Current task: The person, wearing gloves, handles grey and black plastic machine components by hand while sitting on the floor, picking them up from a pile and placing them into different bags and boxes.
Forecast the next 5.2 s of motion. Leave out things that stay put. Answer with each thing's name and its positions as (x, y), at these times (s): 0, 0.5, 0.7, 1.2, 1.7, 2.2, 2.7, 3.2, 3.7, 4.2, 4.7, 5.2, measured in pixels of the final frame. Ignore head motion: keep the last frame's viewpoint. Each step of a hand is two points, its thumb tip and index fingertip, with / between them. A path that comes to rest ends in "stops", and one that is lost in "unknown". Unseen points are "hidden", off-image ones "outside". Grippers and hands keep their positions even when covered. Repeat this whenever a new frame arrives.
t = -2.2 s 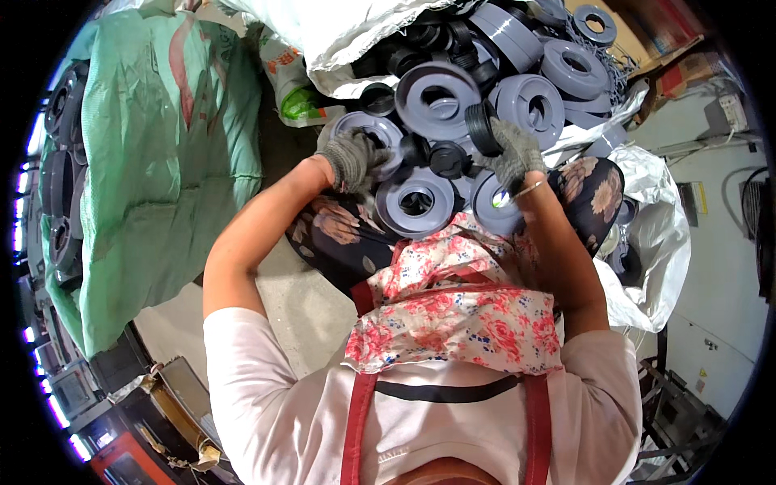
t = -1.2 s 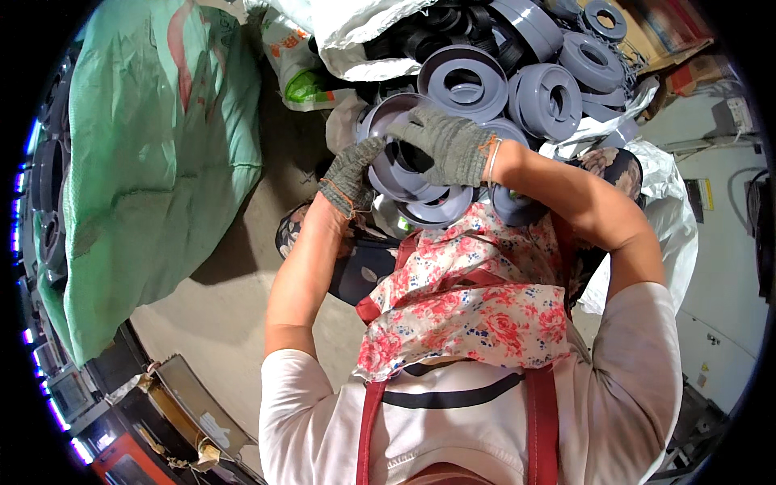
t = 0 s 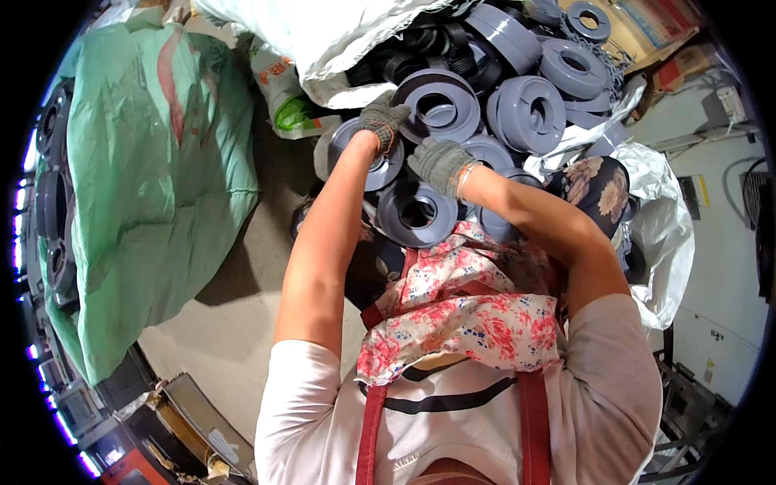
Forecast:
grey plastic ring housing: (436, 109) (439, 128) (427, 139) (426, 162) (411, 150) (387, 128) (418, 213) stops
grey plastic ring housing: (416, 212) (416, 212) (416, 212) (416, 212) (416, 212) (416, 212) (422, 211) (397, 206) (417, 222) (413, 209) (385, 195) (376, 228)
grey plastic ring housing: (509, 209) (509, 209) (509, 209) (509, 209) (509, 209) (509, 209) (509, 209) (509, 209) (509, 209) (509, 209) (507, 212) (486, 143)
black threaded plastic cap: hidden (438, 127) (424, 129) (424, 153) (422, 139) (383, 120) (403, 149) (403, 149) (403, 149) (403, 149) (403, 149) hidden
black threaded plastic cap: hidden hidden hidden hidden hidden (459, 171) (450, 166) (404, 194) (419, 216) (421, 204) (409, 209) (395, 214)
left hand: (409, 110)/(393, 92) (397, 125)/(400, 117) (393, 136)/(394, 125) (394, 143)/(391, 131) (398, 145)/(397, 132) (405, 173)/(376, 150) (391, 219)/(394, 211) (370, 218)/(374, 202) (386, 234)/(387, 208) (410, 227)/(394, 198) (442, 213)/(438, 165) (450, 189)/(436, 173)
right hand: (429, 168)/(419, 160) (450, 115)/(454, 106) (416, 151)/(433, 101) (436, 159)/(405, 146) (427, 175)/(431, 140) (456, 166)/(455, 136) (457, 179)/(450, 145) (415, 219)/(411, 161) (436, 229)/(403, 190) (426, 224)/(425, 192) (501, 199)/(498, 181) (520, 110)/(520, 97)

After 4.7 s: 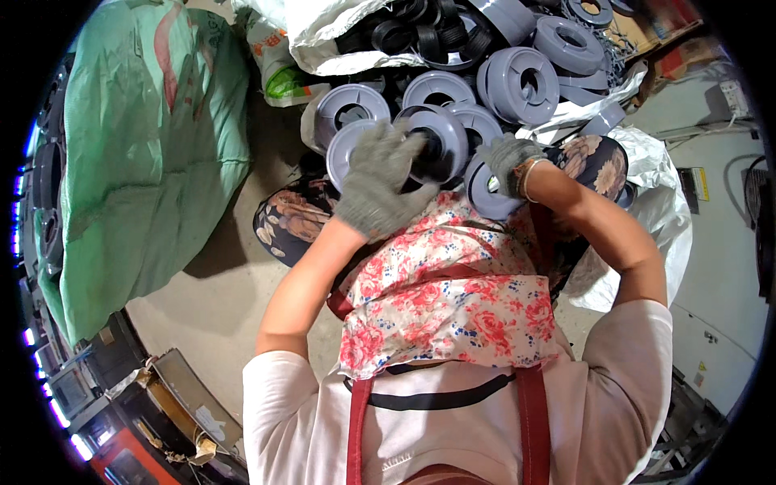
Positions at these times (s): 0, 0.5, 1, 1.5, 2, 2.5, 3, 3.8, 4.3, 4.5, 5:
grey plastic ring housing: (356, 158) (361, 193) stops
grey plastic ring housing: (495, 188) (470, 111) (355, 95) (355, 96) (367, 104) (326, 109) (299, 119) stops
grey plastic ring housing: hidden hidden hidden (457, 33) (457, 33) (473, 31) (416, 96) (354, 60) (380, 77) (385, 88) (387, 90)
black threaded plastic cap: (388, 178) (373, 183) (359, 188) stops
black threaded plastic cap: hidden hidden (468, 41) (365, 92) (377, 99) (323, 105) (304, 116) stops
black threaded plastic cap: hidden hidden hidden hidden hidden hidden hidden (442, 74) (390, 67) (391, 87) (398, 87)
left hand: (424, 184)/(420, 134) (432, 159)/(421, 144) (355, 94)/(357, 86) (360, 110)/(359, 91) (368, 117)/(368, 97) (392, 128)/(359, 92) (389, 82)/(404, 79) (379, 84)/(358, 68) (367, 95)/(370, 87) (367, 107)/(370, 95) (370, 105)/(376, 94)
right hand: (489, 175)/(488, 157) (509, 82)/(510, 69) (481, 57)/(478, 51) (397, 117)/(380, 61) (403, 125)/(382, 69) (468, 71)/(469, 71) (433, 114)/(441, 95) (445, 83)/(445, 75) (400, 92)/(397, 35) (412, 108)/(382, 57) (411, 112)/(383, 64)

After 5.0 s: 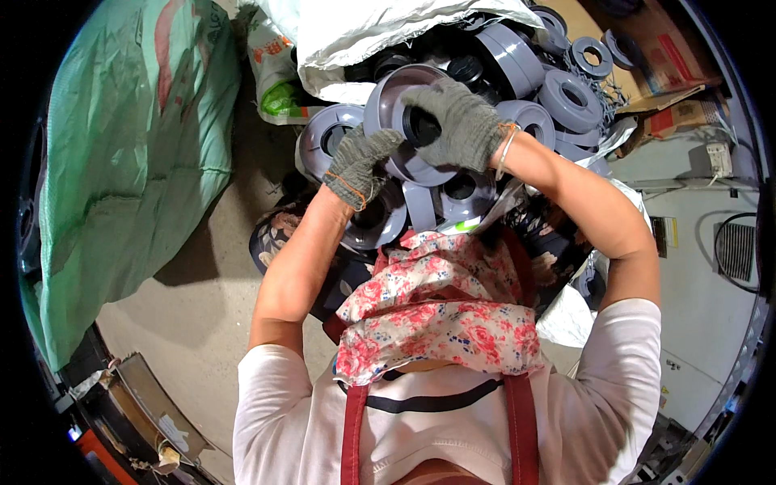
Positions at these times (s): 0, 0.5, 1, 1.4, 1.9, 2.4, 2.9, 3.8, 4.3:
grey plastic ring housing: (412, 125) (394, 107) (349, 124) (342, 123) stops
grey plastic ring housing: (445, 135) (445, 135) (445, 135) (447, 133) (468, 136) (457, 177) (443, 168) (442, 235) (442, 235)
black threaded plastic cap: (422, 124) (415, 109) (350, 120) (342, 121) stops
black threaded plastic cap: hidden hidden (453, 137) (505, 143) (480, 127) (442, 174) (438, 160) (441, 241) (441, 241)
left hand: (391, 136)/(395, 125) (410, 152)/(389, 105) (414, 122)/(411, 111) (416, 104)/(427, 109) (422, 116)/(425, 113) (396, 173)/(400, 155) (407, 180)/(403, 153) (415, 221)/(408, 177) (414, 147)/(415, 139)
right hand: (426, 148)/(407, 98) (426, 101)/(424, 120) (462, 146)/(462, 124) (514, 134)/(517, 123) (488, 117)/(486, 102) (448, 200)/(428, 138) (432, 182)/(432, 143) (432, 132)/(441, 140) (444, 166)/(439, 161)

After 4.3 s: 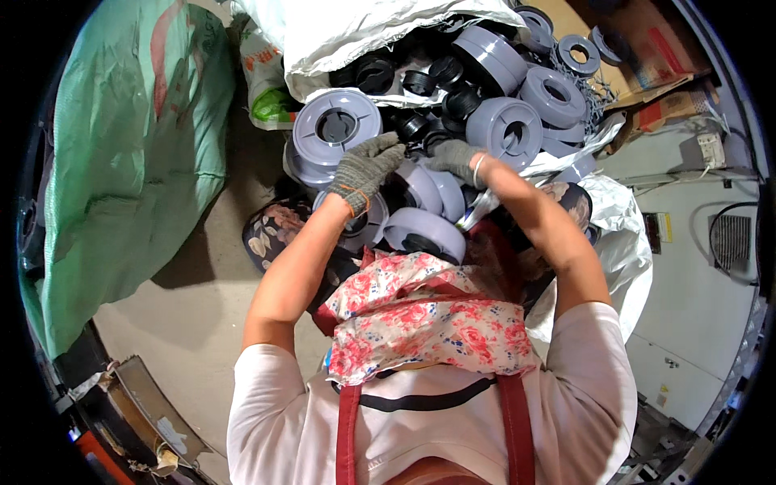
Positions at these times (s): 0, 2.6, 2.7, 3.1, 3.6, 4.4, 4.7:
grey plastic ring housing: (490, 58) (470, 60) (454, 97) (390, 122) (375, 119) (425, 139) (418, 130)
grey plastic ring housing: hidden hidden hidden (469, 76) (476, 139) stops
black threaded plastic cap: hidden hidden hidden hidden (417, 76) (430, 148) (429, 123)
left hand: (398, 149)/(399, 141) (409, 128)/(405, 112) (401, 122)/(404, 111) (403, 132)/(391, 124) (383, 115)/(377, 109) (404, 163)/(415, 140) (415, 151)/(410, 121)
right hand: (431, 167)/(427, 163) (515, 59)/(509, 36) (507, 88)/(495, 77) (514, 58)/(520, 49) (417, 93)/(426, 75) (442, 168)/(408, 119) (424, 122)/(429, 121)

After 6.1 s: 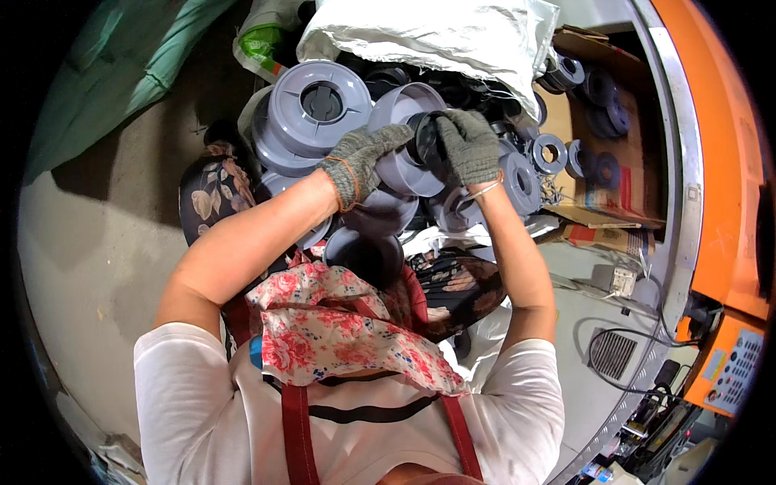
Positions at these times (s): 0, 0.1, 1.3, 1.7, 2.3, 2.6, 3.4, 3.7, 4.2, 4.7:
grey plastic ring housing: (407, 139) (413, 146) (373, 180) (300, 257) stops
grey plastic ring housing: hidden hidden (503, 161) (452, 144) (408, 118) (420, 137) (416, 164) (414, 161) (357, 204) (357, 204)
grey plastic ring housing: (519, 183) (519, 183) (519, 183) (519, 183) (519, 183) (519, 183) (519, 183) (519, 183) (510, 171) (424, 105)
black threaded plastic cap: (430, 141) (428, 146) hidden (362, 203) stops
black threaded plastic cap: hidden hidden hidden hidden (429, 120) (431, 141) (429, 171) (406, 181) (362, 200) (362, 200)
left hand: (401, 163)/(409, 137) (406, 163)/(415, 139) (395, 240)/(411, 195) (409, 138)/(405, 107) (381, 156)/(407, 124) (378, 170)/(405, 148) (422, 190)/(422, 163) (432, 246)/(434, 176) (423, 133)/(417, 120) (410, 104)/(412, 107)
right hand: (441, 123)/(446, 114) (426, 146)/(442, 122) (500, 169)/(522, 158) (521, 115)/(489, 113) (429, 146)/(439, 125) (419, 170)/(442, 104) (413, 202)/(436, 145) (433, 183)/(432, 161) (485, 169)/(500, 163) (444, 133)/(461, 104)

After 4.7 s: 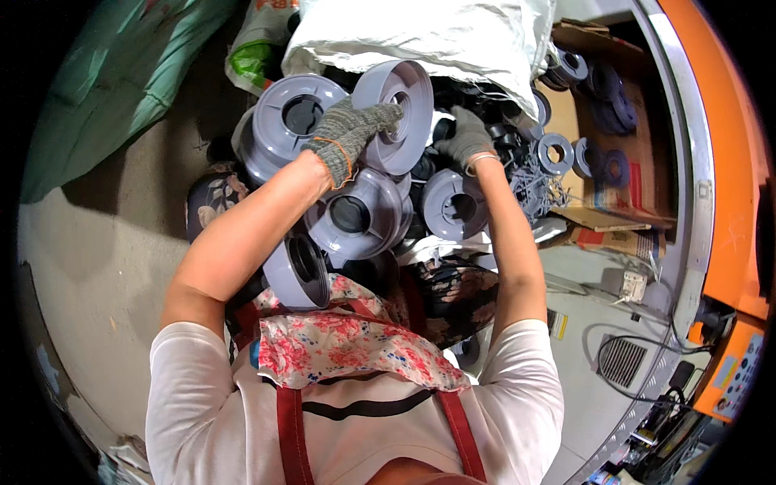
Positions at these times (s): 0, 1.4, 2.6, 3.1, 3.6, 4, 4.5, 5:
grey plastic ring housing: (394, 118) (414, 185) (342, 222) (342, 222) (342, 222) (342, 222) hidden hidden
grey plastic ring housing: hidden hidden (409, 75) (428, 134) (419, 185) (414, 167) (355, 231) (354, 249)
grey plastic ring housing: (456, 204) (456, 204) (456, 204) (456, 204) (449, 199) (444, 197) (441, 194) (451, 169)
black threaded plastic cap: (445, 131) (430, 202) (346, 224) hidden hidden hidden hidden hidden
black threaded plastic cap: hidden hidden hidden (454, 144) (430, 212) (435, 184) (391, 215) (351, 243)
left hand: (391, 114)/(394, 117) (419, 202)/(422, 177) (423, 90)/(410, 71) (399, 189)/(431, 143) (403, 205)/(419, 185) (431, 232)/(417, 174) (413, 278)/(424, 212) (448, 153)/(443, 151)
right hand: (439, 137)/(455, 106) (422, 216)/(426, 169) (476, 142)/(467, 128) (448, 179)/(469, 142) (430, 230)/(429, 187) (437, 211)/(440, 196) (451, 193)/(474, 168) (499, 131)/(502, 119)

